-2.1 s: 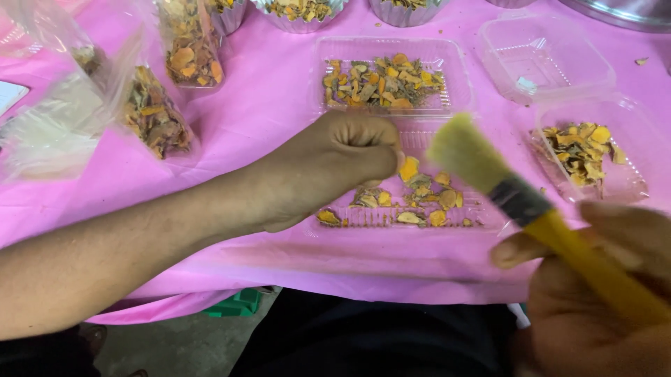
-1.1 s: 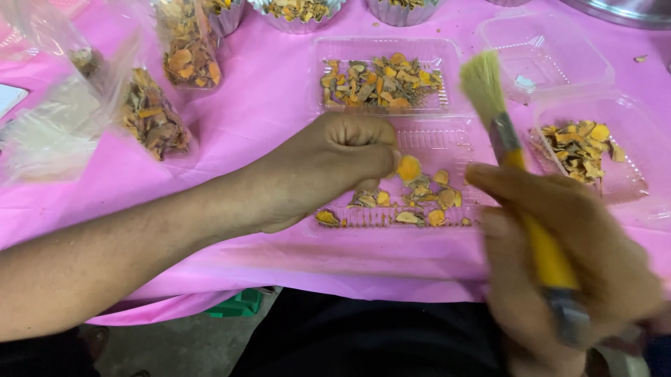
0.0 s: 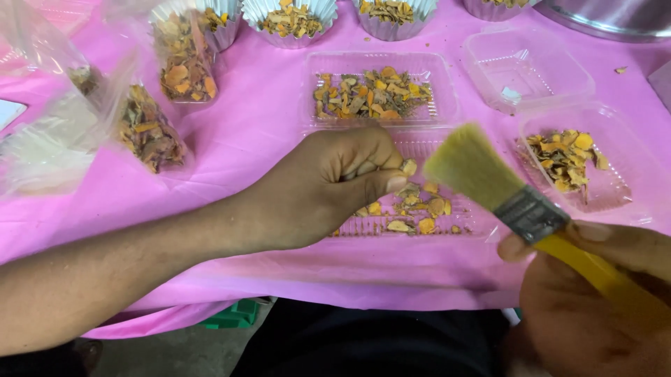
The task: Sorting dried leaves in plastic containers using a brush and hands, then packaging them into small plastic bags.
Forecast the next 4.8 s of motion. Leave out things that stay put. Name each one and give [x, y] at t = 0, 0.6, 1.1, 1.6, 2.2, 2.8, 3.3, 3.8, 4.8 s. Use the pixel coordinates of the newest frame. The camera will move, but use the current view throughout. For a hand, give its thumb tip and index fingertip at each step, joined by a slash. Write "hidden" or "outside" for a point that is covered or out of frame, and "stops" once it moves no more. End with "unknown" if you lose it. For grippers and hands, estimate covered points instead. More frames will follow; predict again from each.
yellow-handled paintbrush: [556, 239] [550, 164] [565, 164] [578, 163] [485, 162] [491, 190] [546, 196] [460, 247] [557, 242]
round dried orange slice: [408, 168] [423, 183] hidden hidden hidden hidden hidden hidden hidden
dried orange-tan slice: hidden hidden hidden hidden hidden [420, 197] [396, 165] [387, 156] [411, 186]
left hand: [407, 176]/[369, 194] [411, 190]/[416, 202] [398, 191]/[392, 190] [401, 226]/[409, 224] [396, 224]/[404, 233] [412, 201]/[400, 212] [379, 172]/[365, 181] [372, 170]/[360, 176] [408, 187]/[385, 204]
right hand: [568, 243]/[534, 238] [573, 214]/[533, 178] unknown

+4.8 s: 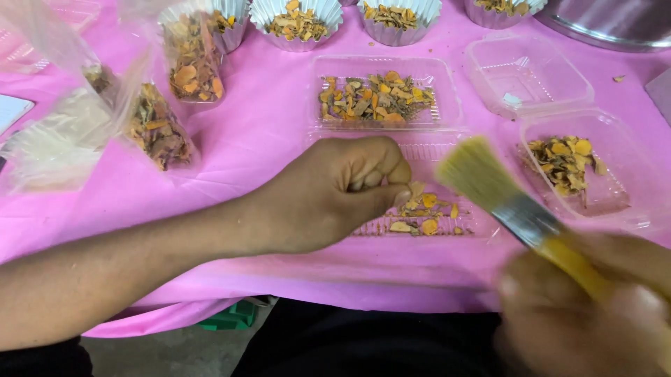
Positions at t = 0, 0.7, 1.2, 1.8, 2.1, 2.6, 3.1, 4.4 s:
yellow-handled paintbrush: [554, 246] [555, 208] [647, 154] [509, 161] [508, 201] [546, 234] [511, 246] [660, 158]
dried orange-tan slice: [413, 190] [413, 185] [605, 143] hidden hidden hidden hidden hidden
small dried yellow slice: hidden hidden hidden hidden [396, 201] [397, 166] [403, 176] hidden
left hand: [410, 190]/[388, 206] [406, 184]/[396, 197] [384, 208]/[386, 211] [399, 224]/[399, 224] [394, 197]/[373, 218] [395, 163]/[368, 191] [402, 176]/[403, 191] [395, 227]/[418, 185]
right hand: [559, 242]/[581, 289] [546, 222]/[524, 201] [595, 147]/[607, 141] [479, 198]/[464, 181] [494, 199]/[475, 188] [536, 255]/[527, 216] [513, 272]/[496, 240] [622, 143]/[626, 130]

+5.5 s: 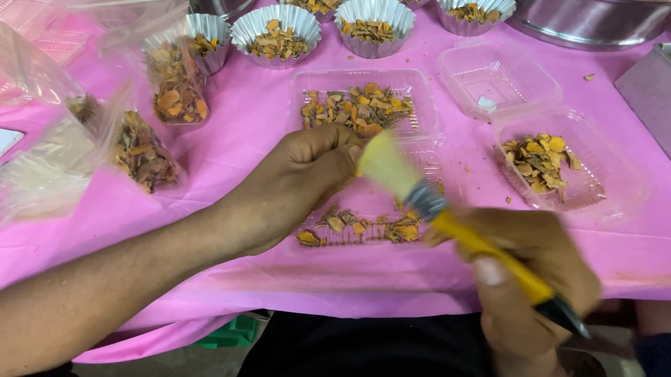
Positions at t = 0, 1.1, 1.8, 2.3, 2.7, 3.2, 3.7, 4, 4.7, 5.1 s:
yellow-handled paintbrush: [461, 230] [430, 198] [475, 187] [431, 187] [465, 187] [529, 216] [495, 227] [444, 180] [576, 115] [486, 232]
small dried orange slice: [360, 162] [387, 204] hidden hidden hidden hidden hidden hidden hidden hidden
small dried brown slice: hidden hidden hidden [395, 233] [390, 207] [383, 170] [384, 160] [402, 184] hidden hidden
left hand: [358, 154]/[346, 180] [390, 189]/[399, 215] [377, 235]/[402, 240] [376, 232]/[397, 243] [370, 225]/[365, 232] [367, 173]/[349, 191] [370, 166]/[359, 190] [394, 185]/[390, 204] [292, 234]/[285, 234] [319, 233]/[309, 224]
right hand: [489, 260]/[476, 216] [381, 222]/[398, 197] [483, 225]/[455, 233] [404, 234]/[402, 226] [452, 197]/[435, 178] [570, 239]/[538, 201] [545, 228]/[507, 197] [398, 191]/[413, 161] [574, 141]/[558, 130] [498, 212]/[479, 214]

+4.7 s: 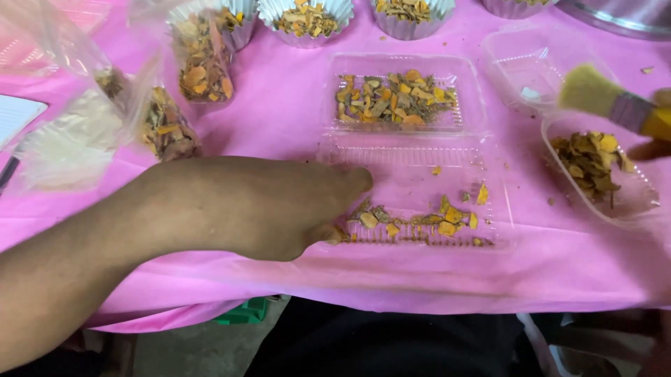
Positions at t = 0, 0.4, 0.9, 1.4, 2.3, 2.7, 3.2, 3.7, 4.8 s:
yellow-handled paintbrush: [634, 113] [537, 241] [546, 242] [541, 231] [563, 230] [559, 238] [552, 241] [554, 242] [591, 224]
handful of dried slices: hidden hidden hidden hidden hidden hidden hidden [413, 193] [426, 157]
left hand: [324, 228]/[317, 228] [351, 229]/[341, 219] [378, 214]/[358, 215] [354, 229]/[363, 215] [419, 225]/[413, 219] [384, 215]/[448, 174] [376, 221]/[396, 216] [406, 206]/[402, 204] [426, 165]/[414, 177]
right hand: [628, 142]/[609, 130] [556, 220]/[528, 220] [534, 218]/[523, 251] [529, 179]/[534, 227] [611, 218]/[556, 213] [594, 221]/[554, 217] [580, 227]/[550, 219] [571, 225]/[544, 217] [651, 241]/[616, 206]

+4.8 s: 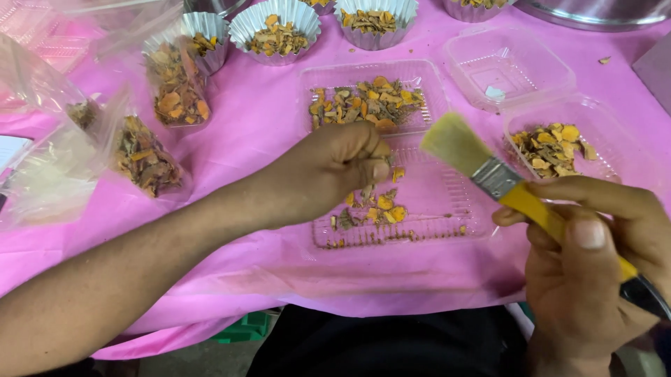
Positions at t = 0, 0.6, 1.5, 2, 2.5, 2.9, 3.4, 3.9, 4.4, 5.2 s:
yellow-handled paintbrush: [535, 209] [522, 213] [507, 221] [559, 239] [537, 255] [523, 258] [494, 199] [483, 207] [485, 212] [484, 236]
handful of dried slices: [384, 159] [380, 153] [384, 136] [497, 67] hidden hidden hidden hidden hidden hidden
handful of dried slices: [382, 209] [382, 209] [382, 209] [382, 209] [382, 209] [382, 209] [364, 203] [367, 199] [388, 197] [382, 193]
left hand: [385, 167]/[374, 179] [388, 156]/[345, 168] [383, 145]/[379, 166] [497, 83]/[466, 101] [556, 132]/[574, 115] [333, 217]/[344, 212] [355, 192]/[330, 191] [349, 216]/[342, 208] [355, 214]/[378, 201] [387, 213]/[374, 193]
right hand: [583, 220]/[556, 191] [582, 229]/[547, 202] [560, 235]/[527, 202] [625, 267]/[580, 227] [577, 262]/[546, 235] [530, 248]/[507, 235] [490, 198]/[486, 181] [478, 208]/[468, 187] [482, 220]/[472, 199] [484, 221]/[471, 219]

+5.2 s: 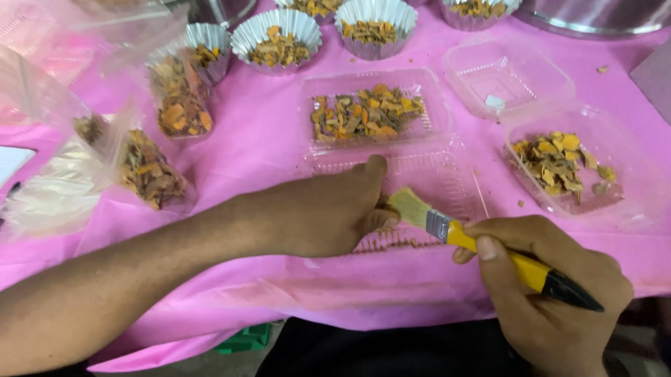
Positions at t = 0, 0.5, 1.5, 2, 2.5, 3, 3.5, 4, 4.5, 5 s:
yellow-handled paintbrush: [488, 247] [513, 244] [497, 224] [526, 248] [507, 237] [514, 230] [502, 239] [508, 238] [510, 236] [519, 248]
handful of dried slices: [385, 203] [389, 204] [391, 149] [403, 149] hidden hidden hidden hidden hidden hidden
left hand: [390, 224]/[377, 204] [354, 224]/[371, 215] [393, 143]/[371, 177] [414, 131]/[375, 158] [623, 125]/[623, 151] [409, 212]/[408, 185] [366, 189]/[374, 192] [386, 221]/[399, 212] [374, 201]/[387, 206] [483, 148]/[523, 152]
right hand: [487, 233]/[474, 231] [519, 227]/[511, 226] [513, 244]/[506, 226] [540, 249]/[529, 241] [519, 231]/[516, 221] [515, 227]/[512, 213] [504, 233]/[498, 224] [510, 233]/[503, 219] stops

